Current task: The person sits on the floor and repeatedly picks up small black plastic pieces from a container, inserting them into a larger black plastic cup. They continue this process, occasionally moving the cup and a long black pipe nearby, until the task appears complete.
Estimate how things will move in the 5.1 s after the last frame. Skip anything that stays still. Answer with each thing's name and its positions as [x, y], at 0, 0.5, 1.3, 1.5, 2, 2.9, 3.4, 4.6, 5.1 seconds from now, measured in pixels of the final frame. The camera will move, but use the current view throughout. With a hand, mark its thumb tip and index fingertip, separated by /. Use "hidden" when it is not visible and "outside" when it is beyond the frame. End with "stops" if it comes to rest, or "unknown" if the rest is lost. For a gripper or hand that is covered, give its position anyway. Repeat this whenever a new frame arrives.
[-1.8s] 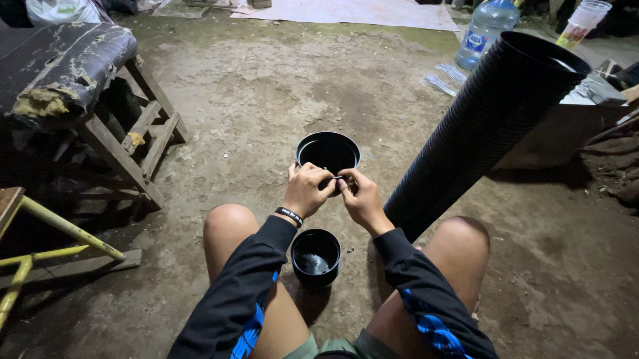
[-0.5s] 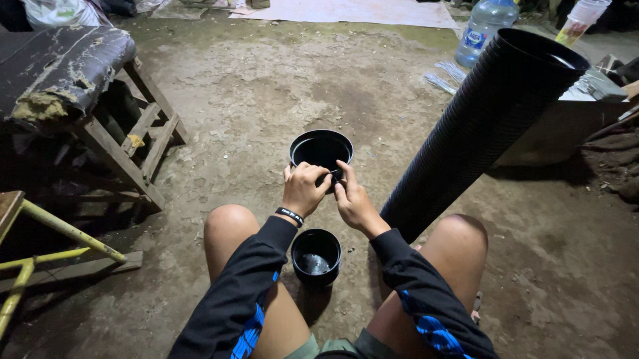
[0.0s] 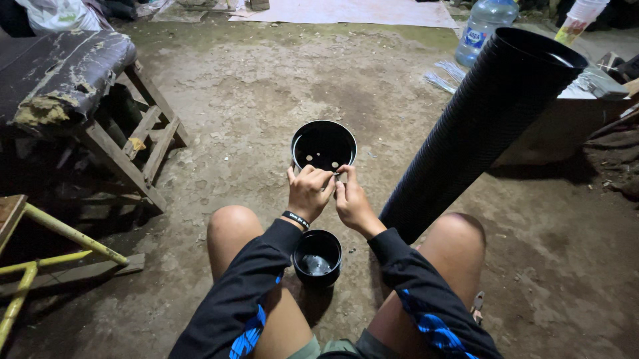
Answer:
black plastic pot: [323, 150] [325, 148] [300, 144] [320, 161] [535, 28] [542, 49] stops
black plastic pot: [316, 255] [316, 255] [316, 255] [316, 255] [318, 256] [316, 256] [315, 253] [318, 190] [318, 187]
left hand: [334, 179]/[332, 177] [335, 180]/[332, 178] [315, 162]/[315, 164] [327, 179]/[325, 179] [325, 259]/[321, 243] [323, 278]/[325, 278] [326, 276]/[327, 276] [321, 177]/[319, 175] [323, 180]/[320, 178]
right hand: [338, 183]/[339, 170] [336, 180]/[337, 172] [334, 192]/[341, 193] [342, 192]/[346, 176] [510, 85]/[522, 87] [376, 176]/[377, 166] [356, 195]/[358, 188] [333, 191]/[335, 167] [332, 189]/[336, 164]

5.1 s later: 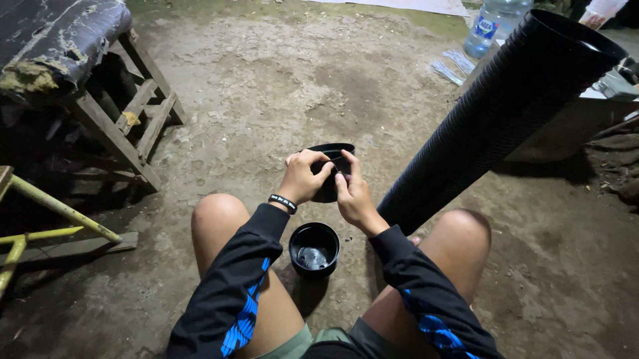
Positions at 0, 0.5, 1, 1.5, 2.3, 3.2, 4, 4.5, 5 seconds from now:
black plastic pot: [326, 173] [325, 169] [324, 169] [325, 168] [324, 167] [325, 138] [321, 138] [330, 164] [341, 161]
left hand: [330, 166]/[328, 163] [331, 166]/[328, 162] [331, 166]/[328, 162] [330, 166]/[328, 162] [333, 166]/[329, 164] [338, 171]/[335, 171] [335, 164]/[329, 164] [337, 175]/[336, 173] [301, 164]/[311, 146]
right hand: [339, 175]/[345, 150] [339, 176]/[344, 150] [339, 176]/[343, 150] [340, 175]/[344, 149] [339, 176]/[343, 150] [340, 171]/[342, 163] [342, 170]/[345, 173] [342, 177]/[343, 166] [363, 179]/[366, 171]

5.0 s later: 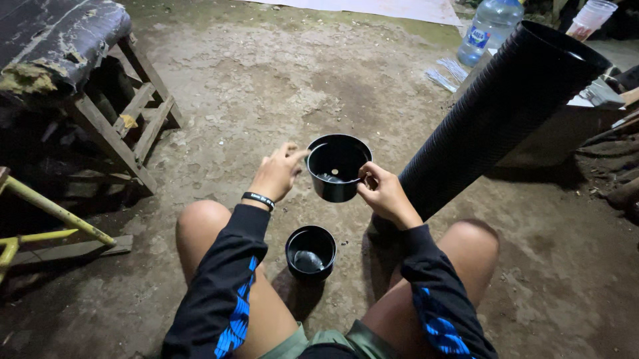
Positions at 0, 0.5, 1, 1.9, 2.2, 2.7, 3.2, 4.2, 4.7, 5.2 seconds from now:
black plastic pot: [337, 168] [339, 178] [312, 175] [311, 177] [309, 166] [309, 165] [310, 162] [316, 158] [312, 148] [311, 147]
left hand: [297, 171]/[307, 153] [306, 182]/[308, 178] [330, 194]/[326, 188] [328, 183]/[325, 180] [327, 179]/[324, 177] [328, 180]/[324, 177] [328, 183]/[322, 182] [332, 181]/[329, 181] [332, 181]/[327, 181] [330, 176]/[327, 177]
right hand: [359, 185]/[362, 178] [367, 183]/[367, 171] [331, 193]/[330, 181] [339, 186]/[340, 163] [334, 189]/[337, 160] [333, 189]/[333, 162] [332, 189]/[332, 173] [333, 182]/[335, 174] [334, 181]/[335, 181] [335, 181]/[337, 183]

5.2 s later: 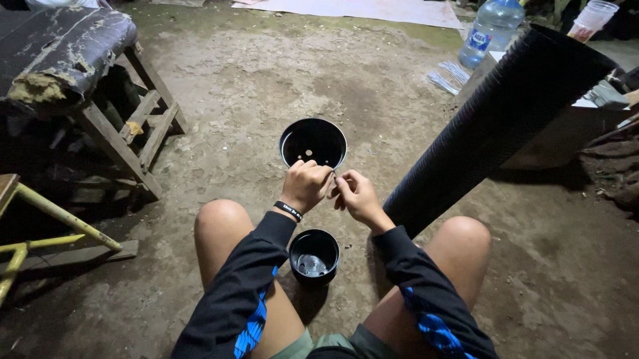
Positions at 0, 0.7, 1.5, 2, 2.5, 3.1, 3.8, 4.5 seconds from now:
black plastic pot: [313, 148] [233, 154] [290, 180] [338, 164] [354, 166] [356, 143] stops
left hand: [332, 177]/[328, 178] [361, 118]/[362, 123] [295, 186]/[295, 180] [347, 169]/[344, 164] [324, 161]/[325, 155] [355, 166]/[353, 159] [362, 170]/[359, 163] [357, 170]/[356, 163]
right hand: [336, 182]/[338, 184] [437, 187]/[439, 194] [441, 194]/[441, 192] [354, 166]/[359, 164] [381, 165]/[378, 161] [372, 161]/[374, 158] [367, 169]/[367, 165] [374, 165]/[373, 162]

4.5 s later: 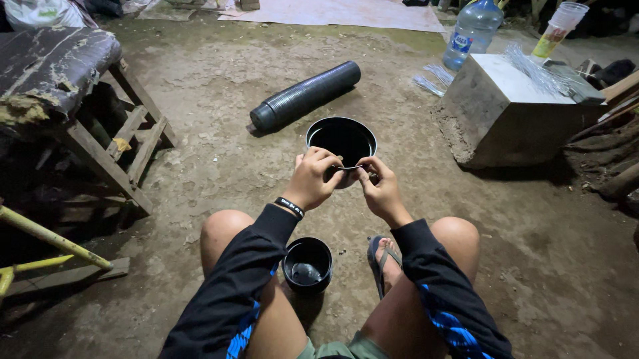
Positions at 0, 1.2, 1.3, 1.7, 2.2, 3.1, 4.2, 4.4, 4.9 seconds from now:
black plastic pot: [340, 149] [341, 148] [341, 148] [343, 127] [351, 127] [339, 153] [336, 137] stops
right hand: [358, 169]/[357, 167] [354, 170]/[353, 166] [353, 171]/[354, 160] [353, 188]/[362, 156] [354, 188]/[365, 163] [348, 181]/[354, 157] [347, 177]/[352, 162] [348, 175]/[353, 162] [348, 170]/[352, 163]

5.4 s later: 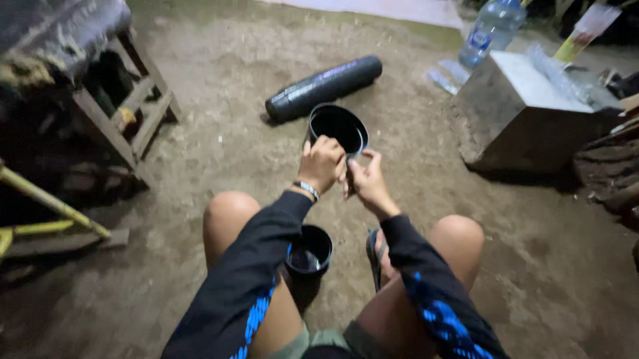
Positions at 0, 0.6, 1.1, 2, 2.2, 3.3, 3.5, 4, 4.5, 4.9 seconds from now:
black plastic pot: [337, 133] [334, 182] [352, 195] [355, 207] stops
black plastic pot: [309, 250] [309, 250] [302, 234] [309, 245] [311, 242] [338, 151] [335, 152] [333, 150] [330, 147] [323, 140]
left hand: [345, 156]/[341, 156] [338, 200]/[335, 198] [310, 281]/[306, 267] [294, 279]/[295, 275] [302, 290]/[303, 286] [334, 154]/[332, 153] [332, 149]/[330, 147] [332, 149]/[328, 148] stops
right hand: [349, 161]/[359, 151] [350, 215]/[355, 192] [350, 217]/[355, 209] [301, 241]/[307, 234] [304, 231]/[310, 225] [351, 152]/[352, 152] [357, 150]/[353, 135] [341, 158]/[341, 139] stops

